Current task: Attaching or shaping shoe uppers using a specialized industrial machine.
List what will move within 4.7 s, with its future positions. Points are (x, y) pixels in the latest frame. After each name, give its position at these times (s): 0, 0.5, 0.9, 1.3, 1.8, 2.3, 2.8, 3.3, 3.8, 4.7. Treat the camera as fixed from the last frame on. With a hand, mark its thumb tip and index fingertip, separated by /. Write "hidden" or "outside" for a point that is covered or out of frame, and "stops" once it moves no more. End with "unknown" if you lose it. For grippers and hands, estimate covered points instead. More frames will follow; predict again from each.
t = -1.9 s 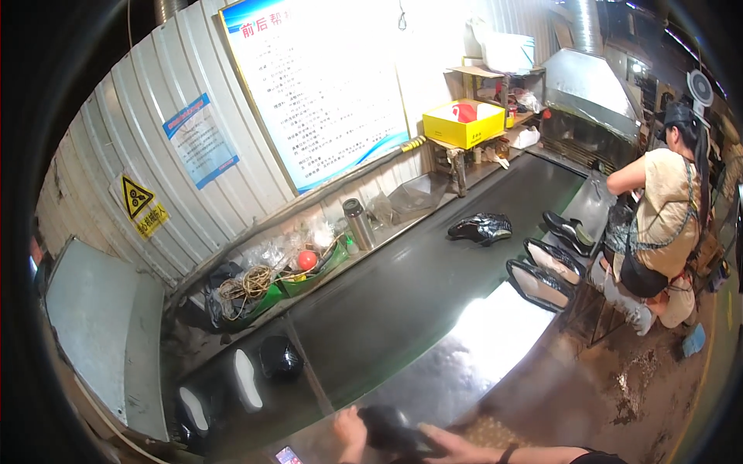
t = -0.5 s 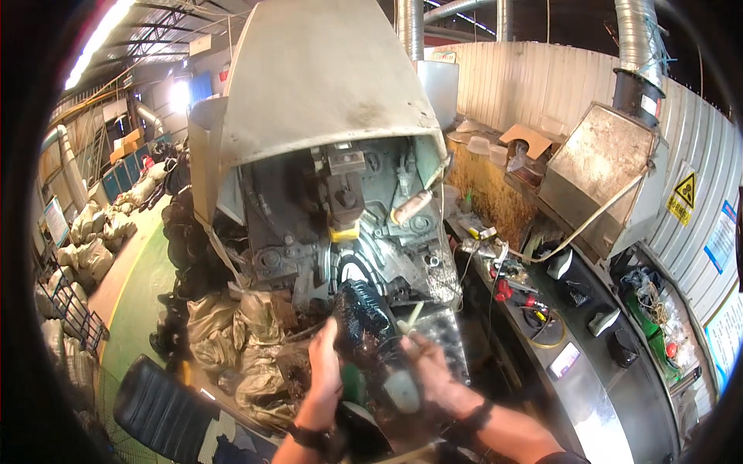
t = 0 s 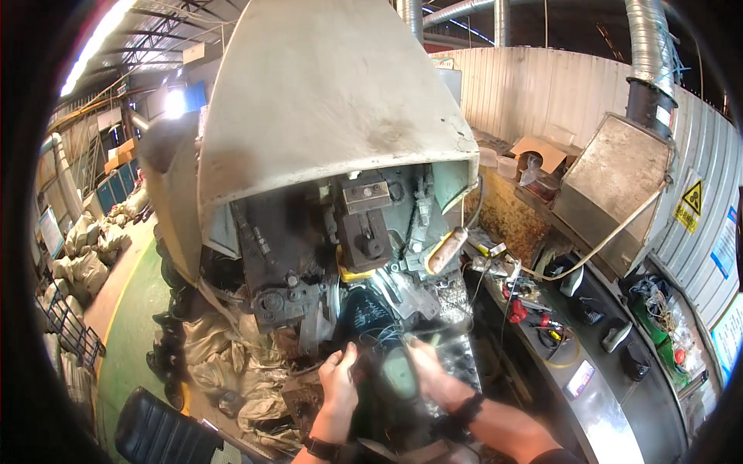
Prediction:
glossy black lace-up shoe on a green last: (378, 342) (382, 345) (385, 345) (387, 347) (389, 346) (388, 349) (374, 344) (378, 352) (429, 421) outside
left hand: (351, 345)/(353, 352) (359, 360)/(363, 365) (355, 356)/(368, 361) (355, 356)/(369, 360) (357, 357)/(369, 356) (353, 357)/(363, 354) (370, 451)/(374, 446) outside/(339, 456) (346, 362)/(365, 360) (556, 386)/(559, 357)
right hand: (404, 336)/(398, 337) (403, 340)/(407, 334) (407, 338)/(414, 332) (412, 341)/(414, 338) (411, 341)/(414, 334) (410, 342)/(408, 336) (410, 350)/(401, 350) (414, 373)/(410, 356) outside/(493, 397) outside

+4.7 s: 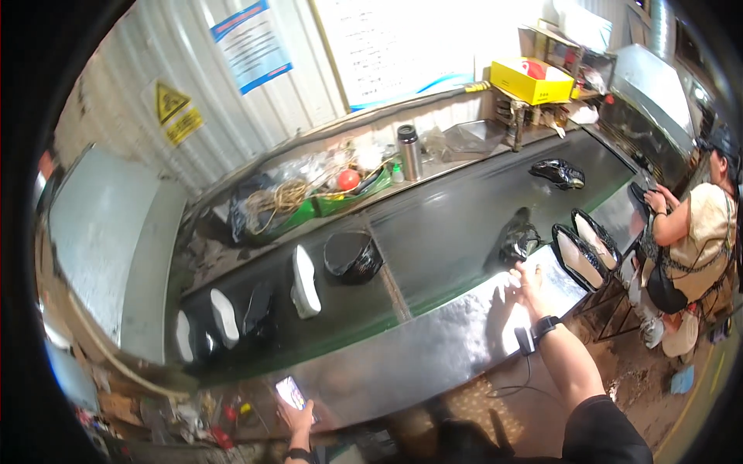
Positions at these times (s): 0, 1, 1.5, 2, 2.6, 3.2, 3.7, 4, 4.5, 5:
glossy black lace-up shoe on a green last: (519, 241) (549, 215) (549, 215) (549, 215) (549, 215) (549, 215) (549, 215) (549, 215) hidden hidden
glossy black shoe upper: (352, 255) (431, 300) (467, 348) (441, 329) (385, 364) (401, 369) (398, 370) (356, 397) outside hidden
green shoe last with white insole: (304, 282) (323, 277) (342, 286) (383, 371) hidden hidden hidden hidden hidden hidden
left hand: (317, 399)/(282, 388) (336, 319)/(309, 306) (337, 326)/(333, 297) (433, 410)/(441, 405) (358, 337)/(356, 337) (377, 348)/(369, 351) (370, 355)/(359, 360) (335, 382)/(326, 384) outside unknown
right hand: (527, 261)/(528, 262) (458, 313)/(465, 303) (501, 374)/(507, 357) (498, 348)/(493, 336) (417, 421)/(413, 395) (429, 423)/(424, 392) (428, 427)/(422, 390) (381, 398)/(383, 376) outside outside

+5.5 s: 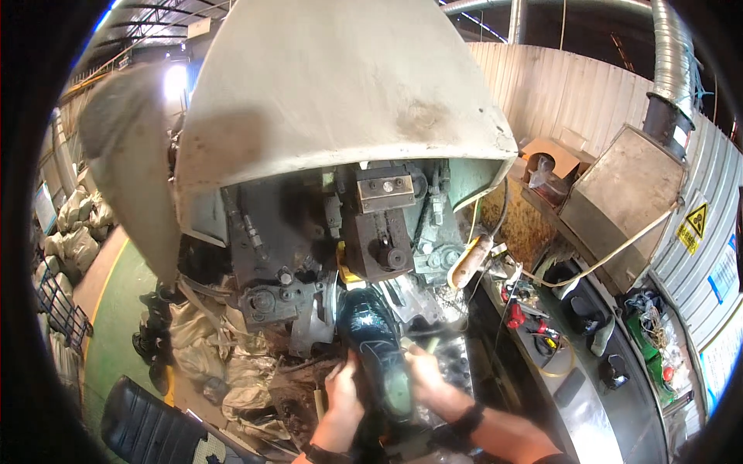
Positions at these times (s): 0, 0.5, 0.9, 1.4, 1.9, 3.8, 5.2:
glossy black shoe upper: (373, 336) (365, 343) (367, 352) hidden hidden hidden hidden
green shoe last with white insole: (396, 387) (391, 396) (393, 404) (396, 396) (396, 396) hidden hidden
glossy black shoe upper: (613, 371) (613, 371) (613, 371) (613, 371) (613, 371) (613, 371) outside
left hand: (348, 352)/(361, 353) (344, 365)/(358, 365) (342, 369)/(357, 368) outside/(350, 449) outside/(368, 454) (482, 420)/(476, 422) (593, 379)/(597, 364)
right hand: (401, 349)/(398, 342) (397, 348)/(397, 345) (398, 355)/(391, 354) (413, 364)/(412, 353) (420, 371)/(422, 348) (623, 446)/(621, 449) outside

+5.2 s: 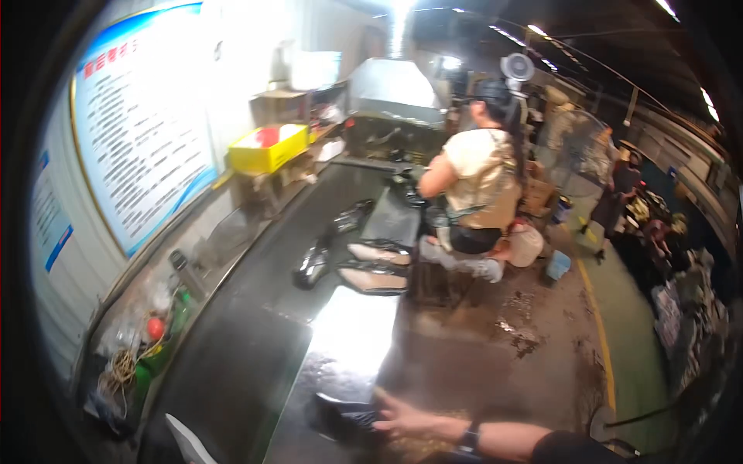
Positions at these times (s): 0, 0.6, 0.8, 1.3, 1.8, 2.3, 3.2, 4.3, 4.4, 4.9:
glossy black shoe upper: (346, 419) (307, 419) hidden hidden hidden hidden outside hidden hidden hidden
left hand: outside outside outside (282, 455)/(284, 453) (249, 451)/(248, 456) (273, 458)/outside outside unknown
right hand: (375, 424)/(375, 391) (329, 406)/(323, 395) outside/(322, 447) outside outside/(326, 456) outside/(332, 461) outside unknown

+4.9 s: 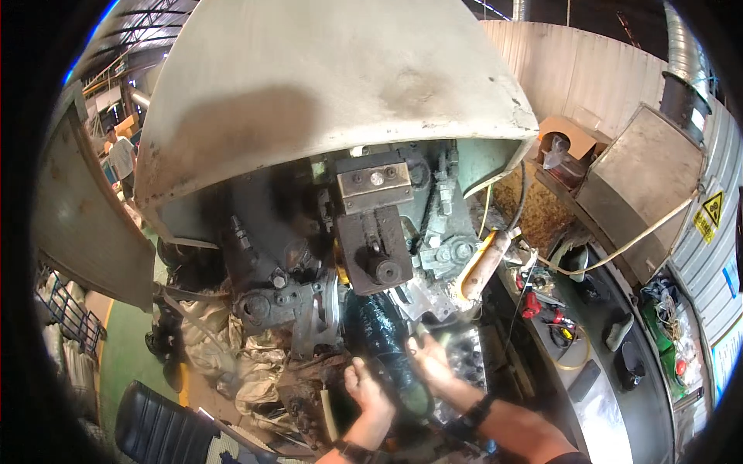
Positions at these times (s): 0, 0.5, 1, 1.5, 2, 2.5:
glossy black shoe upper: (378, 336) (384, 337) (412, 333) (379, 326) (378, 341) (353, 340)
green shoe last with white insole: (413, 397) (416, 399) (442, 396) (411, 393) (410, 405) (379, 404)
left hand: (355, 359)/(368, 365) (357, 360)/(373, 369) (367, 363)/(380, 365) (360, 360)/(377, 352) (361, 366)/(380, 354) (375, 431)/(378, 423)
right hand: (407, 339)/(416, 326) (410, 345)/(418, 330) (427, 344)/(414, 341) (418, 349)/(392, 353) (420, 355)/(397, 356) (470, 371)/(491, 349)

